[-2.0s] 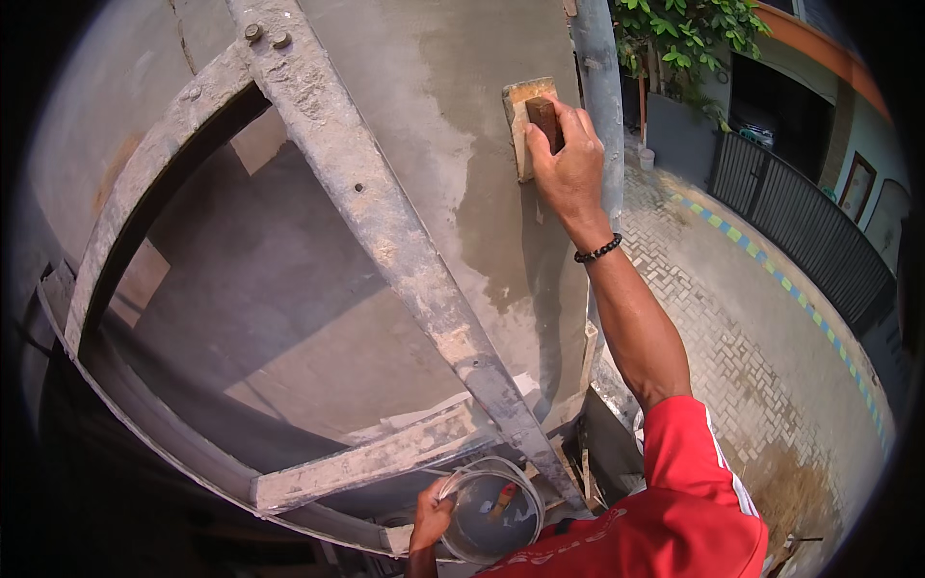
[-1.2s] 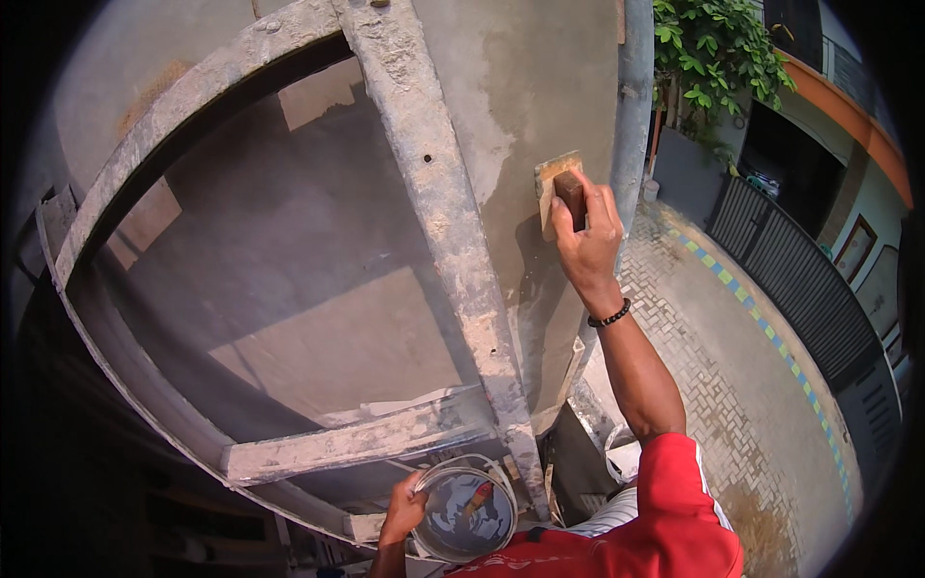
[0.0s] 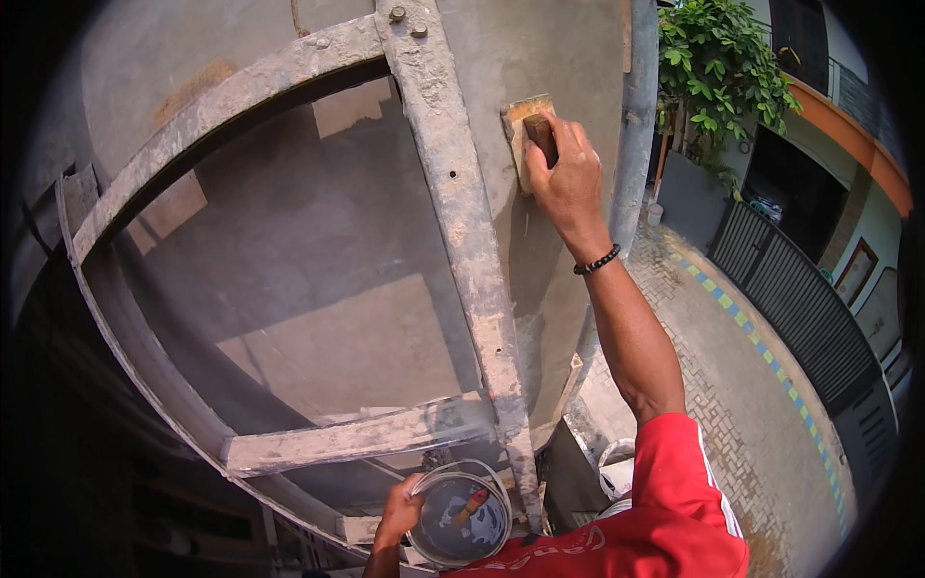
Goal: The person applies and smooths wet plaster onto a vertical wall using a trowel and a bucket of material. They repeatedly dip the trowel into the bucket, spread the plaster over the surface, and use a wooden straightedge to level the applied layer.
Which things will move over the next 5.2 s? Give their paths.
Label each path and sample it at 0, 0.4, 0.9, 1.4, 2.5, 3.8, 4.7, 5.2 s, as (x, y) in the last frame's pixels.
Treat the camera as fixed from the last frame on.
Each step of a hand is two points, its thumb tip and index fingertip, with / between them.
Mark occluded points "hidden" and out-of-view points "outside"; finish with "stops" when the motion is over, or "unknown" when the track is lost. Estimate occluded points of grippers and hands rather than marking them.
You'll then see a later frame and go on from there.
small wooden plastering float: (532, 140) (580, 223) (597, 322) hidden (591, 232) (618, 188) (513, 350) (510, 349)
small water bucket with a brush in it: (460, 517) (458, 512) (460, 476) (461, 503) (460, 514) (455, 517) (442, 522) (440, 524)
right hand: (534, 151)/(543, 113) (571, 233)/(583, 207) (590, 324)/(594, 300) (466, 529)/(466, 518) (587, 234)/(599, 193) (612, 190)/(629, 174) (514, 361)/(520, 345) (510, 354)/(519, 337)

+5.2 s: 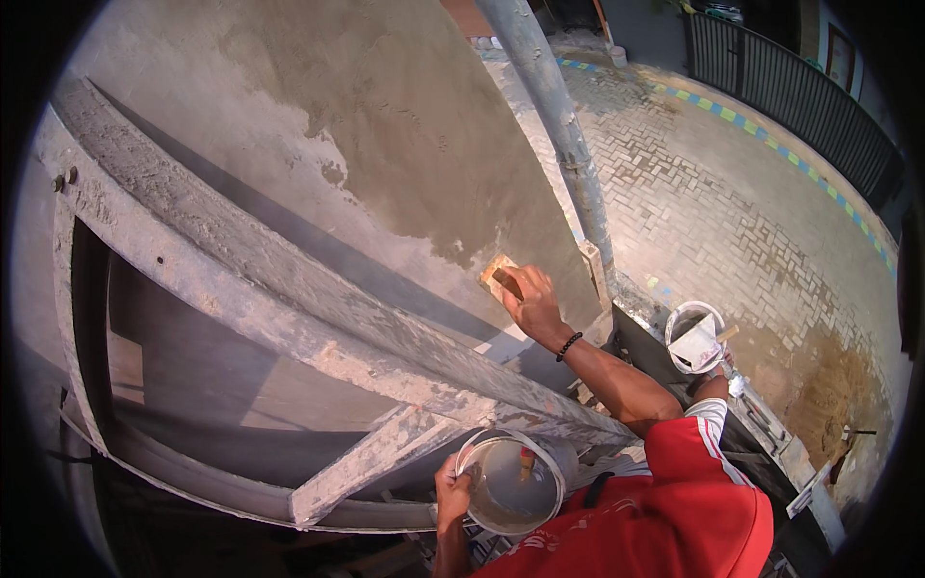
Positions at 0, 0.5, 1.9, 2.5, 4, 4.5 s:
small wooden plastering float: (502, 279) (498, 246) hidden hidden (690, 348) (690, 348)
small water bucket with a brush in it: (512, 484) (517, 483) (503, 494) (504, 506) hidden (509, 510)
dark grey sponge block: hidden hidden hidden hidden (734, 350) (664, 400)
left hand: (467, 474)/(470, 448) (470, 477)/(473, 450) (453, 481)/(454, 461) (467, 451)/(459, 442) (475, 447)/(468, 439) (454, 487)/(450, 478)
right hand: (505, 284)/(504, 262) (502, 262)/(502, 235) (670, 383)/(677, 375) (692, 355)/(701, 351) (750, 341)/(733, 345) (712, 393)/(652, 385)

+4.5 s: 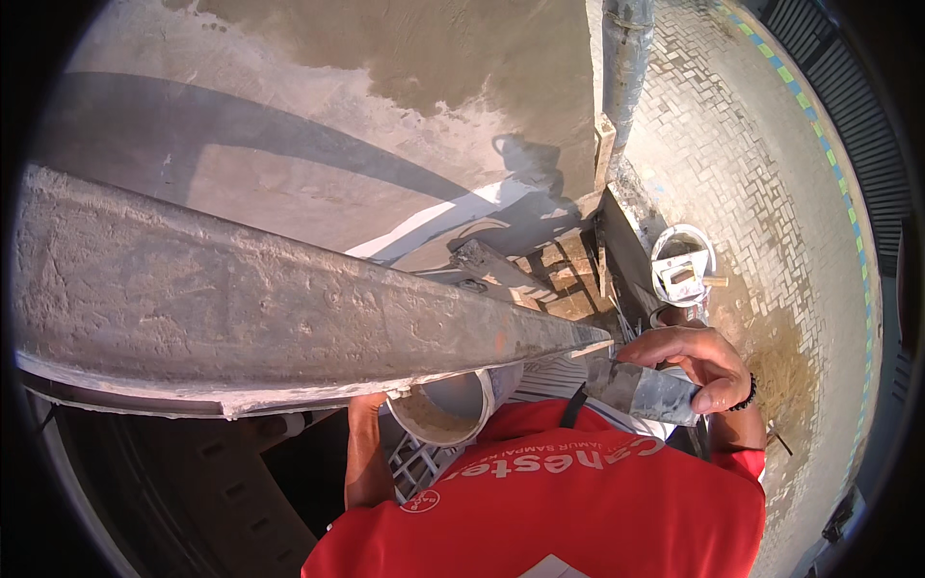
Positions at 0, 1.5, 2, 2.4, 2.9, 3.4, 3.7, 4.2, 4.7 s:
small water bucket with a brush in it: (445, 403) (458, 358) (460, 364) stops
dark grey sponge block: (643, 392) (384, 488) hidden hidden hidden (239, 36) hidden hidden (192, 21)
left hand: (391, 370)/(389, 357) (415, 344)/(420, 325) (418, 351)/(422, 330) stops
right hand: (700, 418)/(635, 358) (469, 510)/(283, 470) unknown

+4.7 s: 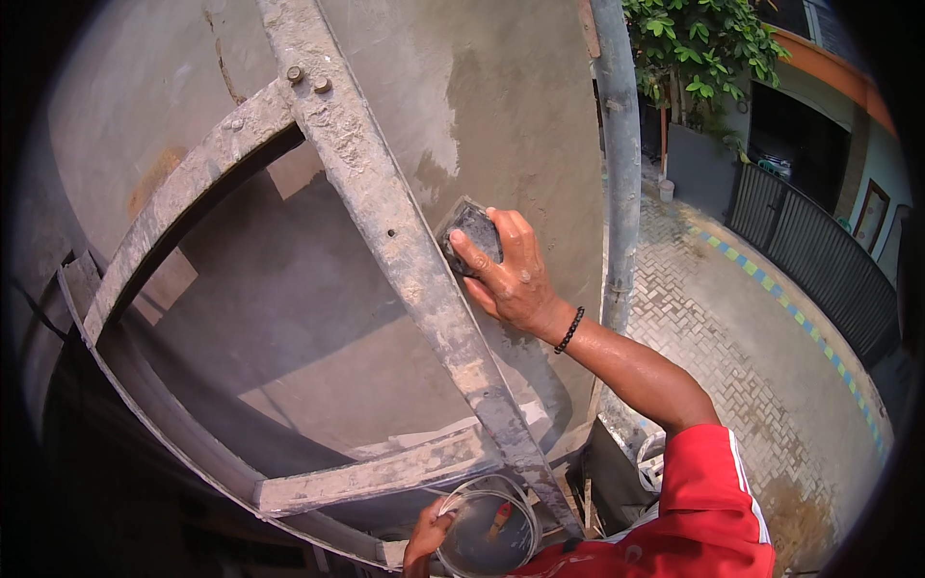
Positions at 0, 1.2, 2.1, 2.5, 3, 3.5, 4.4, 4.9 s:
dark grey sponge block: (470, 238) (584, 137) (555, 154) (537, 229) (567, 345) (560, 275) (512, 56) (510, 58)
right hand: (472, 278)/(449, 238) (562, 167)/(591, 107) (527, 205)/(545, 143) (525, 271)/(533, 221) (560, 374)/(571, 328) (493, 556)/(485, 543) (514, 78)/(519, 9) (506, 100)/(499, 33)

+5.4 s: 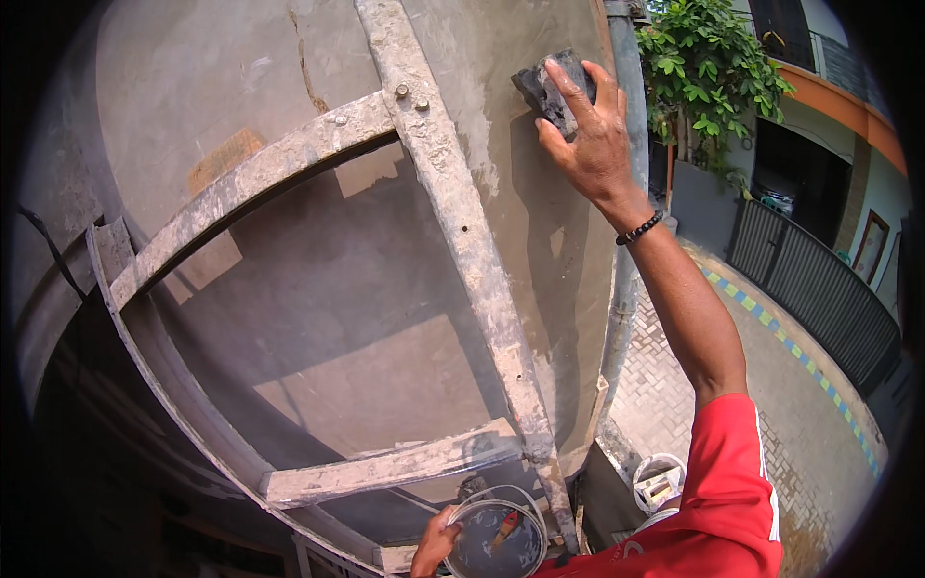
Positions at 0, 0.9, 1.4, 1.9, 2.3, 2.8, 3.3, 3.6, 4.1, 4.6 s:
dark grey sponge block: (555, 92) (539, 112) (592, 23) (587, 74) (594, 69) (575, 122) (551, 148) (617, 113) (596, 134) (577, 165)
right hand: (550, 124)/(548, 64) (533, 162)/(528, 99) (587, 57)/(592, 3) (574, 98)/(589, 47) (581, 108)/(593, 53) (559, 148)/(573, 95) (544, 182)/(541, 128) (598, 148)/(617, 96) (578, 157)/(600, 110) (557, 192)/(582, 143)

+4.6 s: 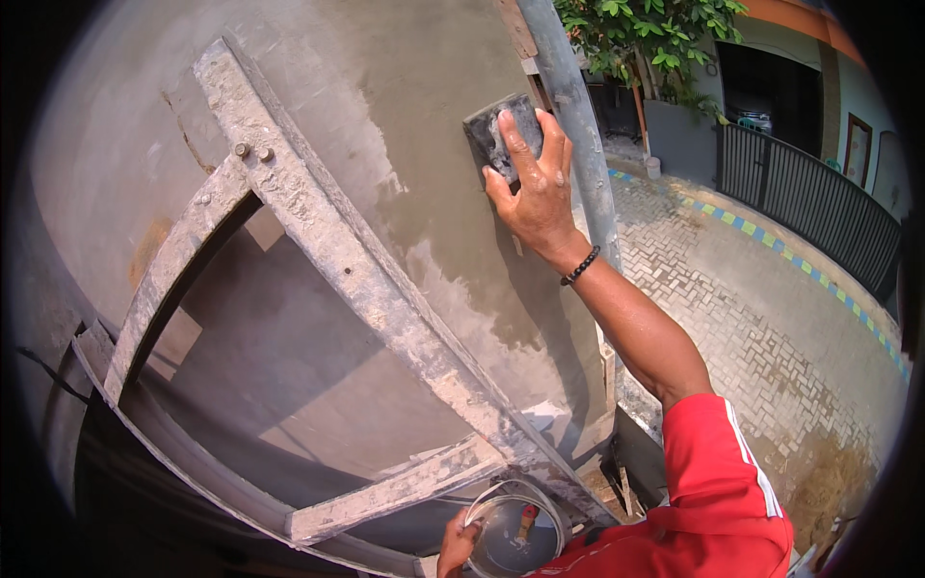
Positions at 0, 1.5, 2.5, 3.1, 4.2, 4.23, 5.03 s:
dark grey sponge block: (504, 139) (471, 135) (529, 86) (495, 200) (527, 166) (538, 151) (538, 144)
right hand: (493, 174)/(499, 114) (473, 170)/(447, 117) (511, 115)/(522, 58) (485, 236)/(480, 188) (530, 185)/(510, 146) (531, 171)/(514, 128) (538, 177)/(510, 139)

